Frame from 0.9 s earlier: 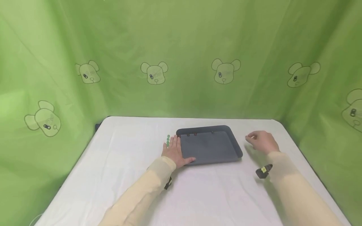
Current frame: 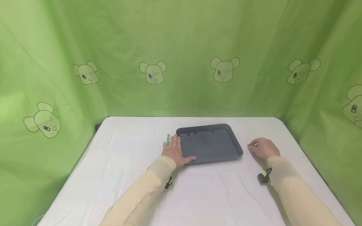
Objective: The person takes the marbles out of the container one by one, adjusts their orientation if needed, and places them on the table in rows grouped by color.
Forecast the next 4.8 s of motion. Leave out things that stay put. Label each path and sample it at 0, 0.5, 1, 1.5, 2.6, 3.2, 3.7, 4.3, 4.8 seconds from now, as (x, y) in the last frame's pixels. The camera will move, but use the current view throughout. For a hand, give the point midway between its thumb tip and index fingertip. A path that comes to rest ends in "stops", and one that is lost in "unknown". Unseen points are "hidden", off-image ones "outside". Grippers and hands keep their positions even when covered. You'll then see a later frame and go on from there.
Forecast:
right hand: (256, 145) (255, 146) (258, 145) (263, 136) (230, 128) (224, 132) stops

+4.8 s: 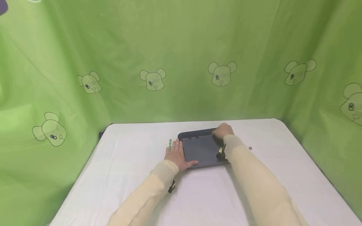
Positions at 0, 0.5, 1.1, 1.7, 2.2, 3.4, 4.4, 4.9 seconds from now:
brown glass marble: (213, 134) (224, 125) (243, 128) (248, 139) (247, 143) stops
right hand: (223, 134) (232, 124) (253, 127) (257, 139) (256, 143) (259, 139) (245, 124) (230, 125)

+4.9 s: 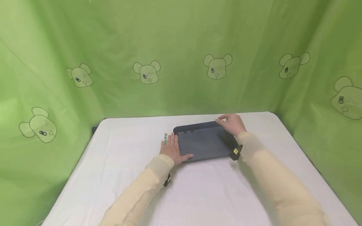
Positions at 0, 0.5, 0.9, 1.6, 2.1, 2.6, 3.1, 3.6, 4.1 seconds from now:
brown glass marble: (192, 131) (192, 131) (192, 131) (192, 132) (192, 132) (192, 132) (192, 131) (205, 127) (226, 126)
right hand: (226, 119) (214, 123) (207, 125) (203, 131) (202, 130) (202, 130) (203, 131) (213, 126) (234, 125)

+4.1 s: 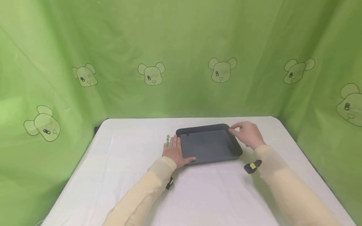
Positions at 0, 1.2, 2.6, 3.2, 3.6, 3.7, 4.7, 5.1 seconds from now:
brown glass marble: (230, 129) (250, 150) stops
right hand: (238, 128) (257, 149) (262, 144) (254, 133) (239, 128) (236, 127) (203, 127) (199, 131)

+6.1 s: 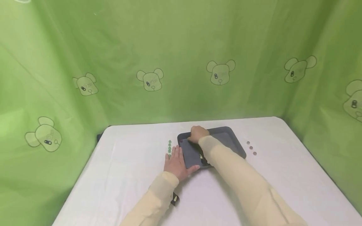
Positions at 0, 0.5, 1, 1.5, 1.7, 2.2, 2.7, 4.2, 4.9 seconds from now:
brown glass marble: (189, 139) (189, 139) (190, 138) (214, 131) (234, 138) (261, 154) (259, 158) stops
right hand: (199, 138) (199, 137) (201, 139) (222, 131) (241, 136) (269, 152) (267, 158) (266, 159) (264, 139)

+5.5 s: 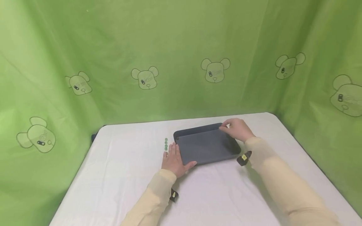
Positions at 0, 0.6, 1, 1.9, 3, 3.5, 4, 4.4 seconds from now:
brown glass marble: (178, 138) (178, 138) (178, 138) (178, 138) (182, 137) (196, 133) (233, 133) (257, 148)
right hand: (229, 127) (211, 127) (200, 131) (186, 138) (189, 138) (203, 133) (241, 132) (262, 147)

